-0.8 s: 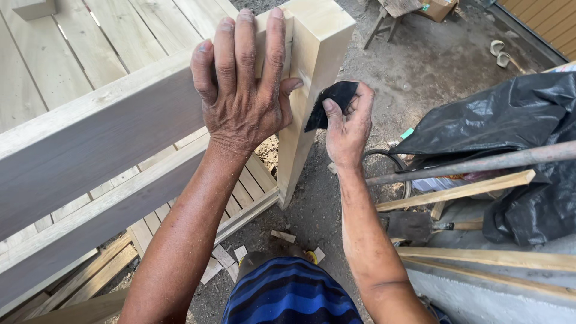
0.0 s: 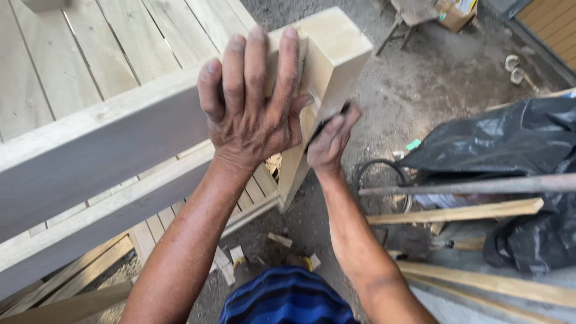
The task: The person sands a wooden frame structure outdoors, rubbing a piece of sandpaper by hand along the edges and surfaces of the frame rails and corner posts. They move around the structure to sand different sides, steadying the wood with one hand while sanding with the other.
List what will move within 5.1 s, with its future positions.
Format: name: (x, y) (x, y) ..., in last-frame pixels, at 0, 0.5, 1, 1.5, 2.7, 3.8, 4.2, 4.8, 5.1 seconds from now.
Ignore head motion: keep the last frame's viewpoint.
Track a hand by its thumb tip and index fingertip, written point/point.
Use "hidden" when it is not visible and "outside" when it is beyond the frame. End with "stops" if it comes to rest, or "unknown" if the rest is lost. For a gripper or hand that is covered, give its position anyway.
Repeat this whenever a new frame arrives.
black sandpaper piece: (326, 122) (329, 111) (332, 109) (327, 125) (333, 89) (322, 115) (325, 102) (316, 110) (324, 30)
left hand: (301, 102)/(284, 41) (300, 99)/(284, 41) (299, 97)/(278, 36) (299, 97)/(277, 41) (296, 96)/(276, 37) (298, 99)/(275, 40) (295, 97)/(270, 41) (296, 96)/(269, 39) (296, 84)/(259, 23)
right hand: (347, 101)/(344, 83) (344, 107)/(343, 94) (337, 110)/(345, 100) (336, 115)/(347, 104) (334, 104)/(346, 94) (325, 119)/(337, 98) (330, 109)/(341, 87) (333, 88)/(340, 64) (337, 14)/(354, 24)

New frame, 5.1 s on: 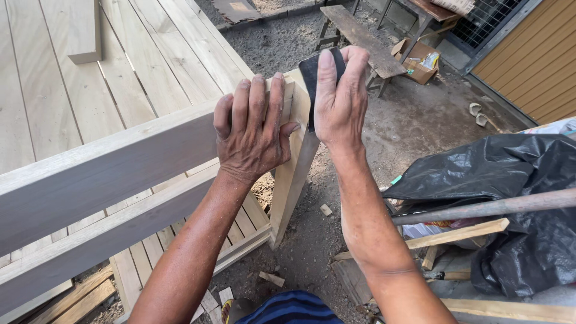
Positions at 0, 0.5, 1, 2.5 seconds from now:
black sandpaper piece: (316, 76) (326, 98) (345, 88) (348, 89)
left hand: (296, 115)/(270, 72) (288, 109)/(245, 98) (282, 112)/(246, 86) (265, 104)/(245, 82)
right hand: (325, 66)/(337, 73) (309, 98)/(348, 68) (322, 88)/(376, 74) (331, 77)/(378, 50)

